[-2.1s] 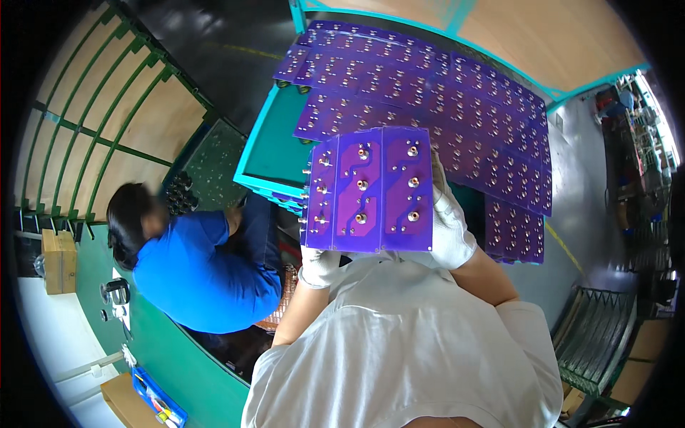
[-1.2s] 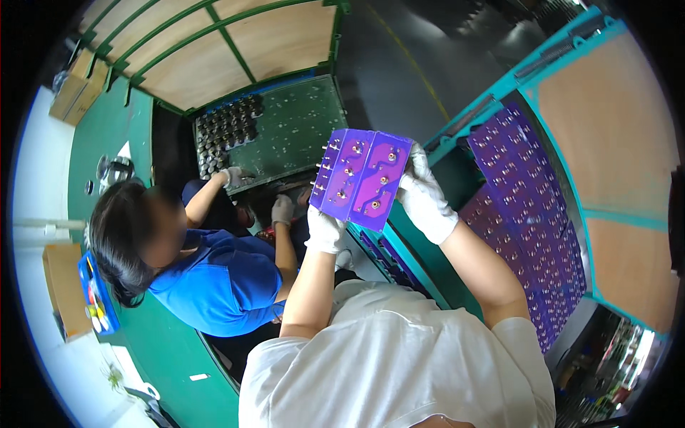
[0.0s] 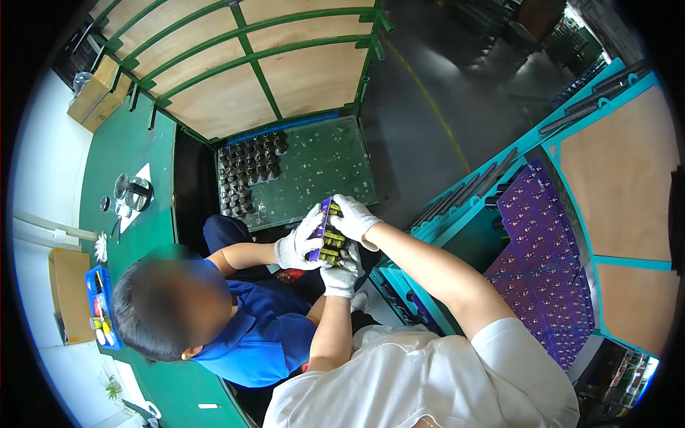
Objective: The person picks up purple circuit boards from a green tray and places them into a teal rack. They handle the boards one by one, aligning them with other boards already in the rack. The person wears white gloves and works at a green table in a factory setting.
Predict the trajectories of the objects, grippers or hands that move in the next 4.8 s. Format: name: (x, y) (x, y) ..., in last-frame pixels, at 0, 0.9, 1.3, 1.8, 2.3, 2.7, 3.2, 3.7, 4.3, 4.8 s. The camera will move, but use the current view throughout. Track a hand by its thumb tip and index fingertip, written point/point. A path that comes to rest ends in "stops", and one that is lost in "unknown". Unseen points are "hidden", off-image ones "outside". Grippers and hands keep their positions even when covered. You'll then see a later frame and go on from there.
purple circuit board panel with black capacitors: (329, 231) hidden hidden hidden hidden hidden hidden hidden (313, 362) (313, 362)
purple four-section circuit board panel with black capacitors: (524, 414) (524, 414) (524, 414) (518, 411) outside outside outside outside outside outside
left hand: (324, 248)/(334, 236) (487, 294)/(490, 273) (482, 406)/(496, 394) (496, 406)/(505, 395) outside/(517, 427) outside/(516, 415) outside outside outside/(532, 418) outside/(531, 417)
right hand: (332, 217)/(335, 198) (542, 395)/(548, 392) (500, 427)/(511, 427) (501, 403)/(516, 401) outside/(512, 423) outside/(525, 418) outside/(530, 418) (520, 417)/(536, 407) (511, 411)/(524, 396) (506, 411)/(518, 395)

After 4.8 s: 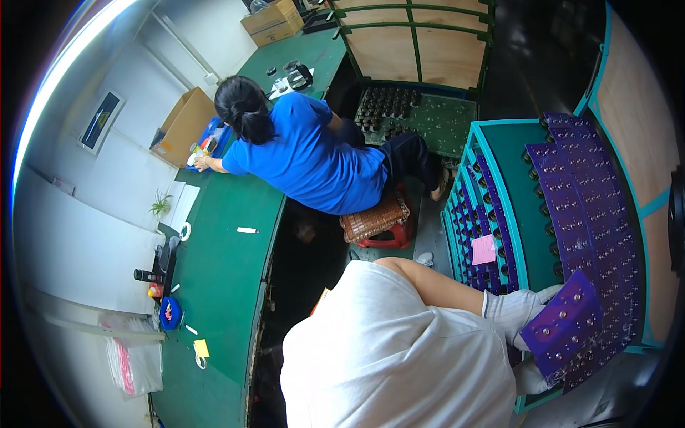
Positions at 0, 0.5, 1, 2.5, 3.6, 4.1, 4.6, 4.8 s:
purple four-section circuit board panel with black capacitors: (564, 325) (558, 328) (554, 340) (557, 358) (563, 356) (561, 352) (555, 347) (557, 348)
left hand: (551, 336)/(573, 317) (545, 337)/(568, 318) (529, 368)/(567, 333) (513, 347)/(539, 340) (528, 334)/(538, 337) (531, 294)/(544, 319) (526, 292)/(537, 314) (527, 294)/(539, 315)
right hand: (541, 322)/(556, 313) (538, 322)/(552, 312) (536, 340)/(550, 331) (521, 379)/(539, 374) (519, 379)/(534, 374) unknown

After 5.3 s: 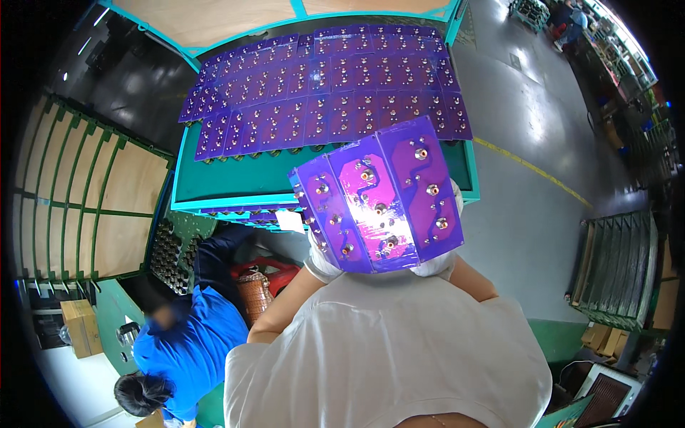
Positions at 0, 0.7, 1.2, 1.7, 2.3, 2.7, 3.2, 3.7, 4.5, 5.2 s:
purple four-section circuit board panel with black capacitors: (380, 197) (371, 184) (352, 180) (299, 181) (241, 170) (205, 186) (191, 191) (193, 196) (166, 186) (208, 171)
left hand: (325, 214)/(349, 203) (336, 217)/(339, 195) (338, 215)/(332, 192) (302, 219)/(302, 199) (271, 211)/(273, 204) (228, 208)/(236, 183) (214, 203)/(224, 179) (220, 193)/(225, 171) (189, 214)/(178, 209) (197, 201)/(180, 193)

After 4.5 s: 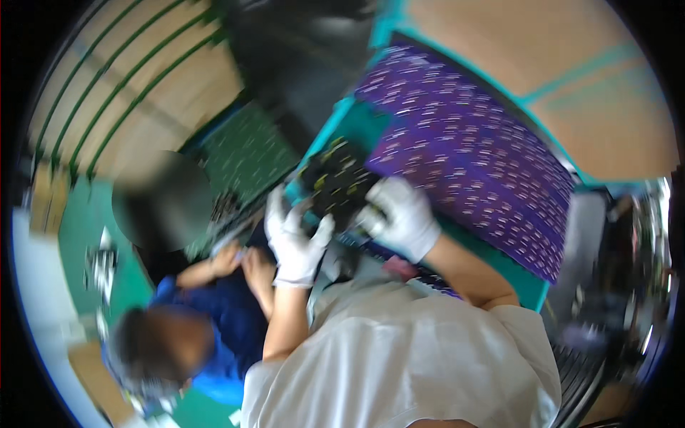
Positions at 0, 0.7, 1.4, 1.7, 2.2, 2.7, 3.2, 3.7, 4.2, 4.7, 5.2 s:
purple four-section circuit board panel with black capacitors: (337, 184) (398, 201) (349, 195) (358, 192) (354, 191) (353, 190) (345, 190) (385, 221) (391, 213) (375, 201) (370, 189)
left hand: (325, 223)/(308, 205) (351, 217)/(337, 196) (325, 216)/(327, 194) (332, 211)/(334, 192) (335, 207)/(327, 183) (324, 197)/(315, 174) (314, 191)/(298, 164) (372, 146)/(354, 118) (374, 118)/(358, 107) (372, 125)/(353, 126) (372, 139)/(358, 144)
right hand: (357, 221)/(362, 198) (355, 251)/(371, 241) (389, 253)/(398, 227) (386, 246)/(395, 220) (362, 244)/(377, 209) (352, 243)/(355, 220) (342, 239)/(343, 211) (386, 254)/(391, 228) (433, 276)/(437, 264) (379, 229)/(386, 204) (394, 183)/(396, 144)

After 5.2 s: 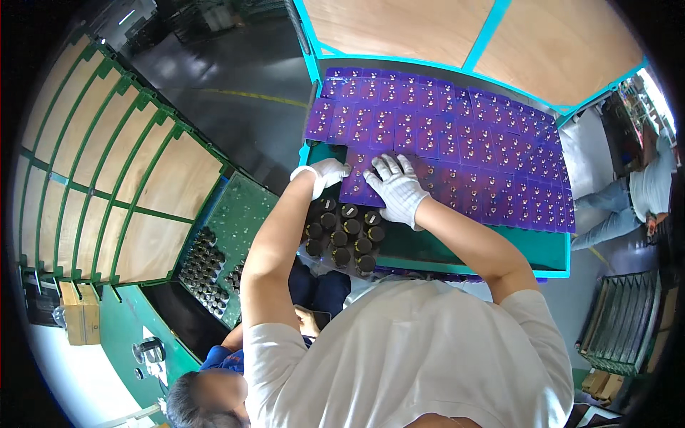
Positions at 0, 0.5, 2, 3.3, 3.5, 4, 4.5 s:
purple two-section circuit board: (367, 178) (364, 171) (437, 195) (438, 205) (442, 207) (459, 214) (466, 225)
left hand: (349, 171)/(340, 180) (344, 164)/(346, 166) (425, 217)/(416, 188) (393, 218)/(412, 192) (397, 218)/(414, 190) (419, 222)/(437, 197) (421, 238)/(438, 218)
right hand: (380, 207)/(368, 170) (376, 195)/(375, 176) (460, 238)/(491, 171) (461, 243)/(474, 181) (467, 247)/(478, 183) (476, 258)/(487, 191) (488, 264)/(495, 203)

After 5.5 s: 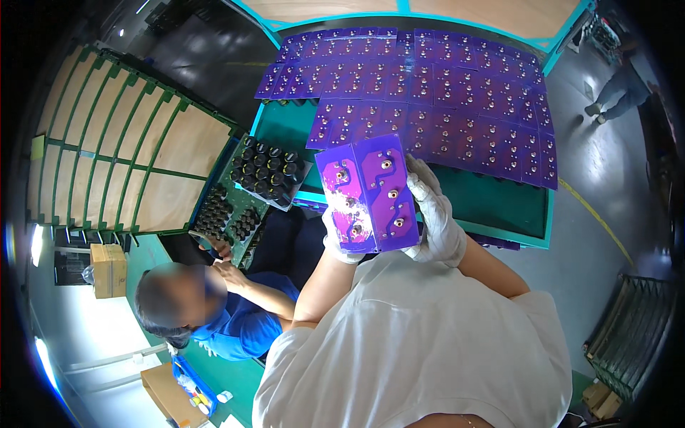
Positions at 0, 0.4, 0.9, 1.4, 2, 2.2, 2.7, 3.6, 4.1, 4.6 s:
purple two-section circuit board: (367, 195) (387, 197) (378, 200) (383, 196) (390, 194) (380, 191) (294, 185) (259, 210) (271, 198) (274, 203)
left hand: (340, 189)/(367, 166) (355, 205)/(377, 181) (357, 216)/(370, 184) (367, 219)/(370, 165) (372, 220)/(376, 168) (349, 202)/(373, 169) (259, 214)/(277, 173) (259, 231)/(248, 213) (265, 229)/(255, 215) (295, 182)/(290, 170)
right hand: (397, 227)/(405, 171) (412, 224)/(424, 170) (433, 188)/(430, 164) (416, 167)/(405, 130) (421, 148)/(412, 128) (423, 144)/(409, 130) (453, 145)/(420, 136) (420, 205)/(427, 211) (399, 187)/(397, 165) (330, 164)/(307, 152)

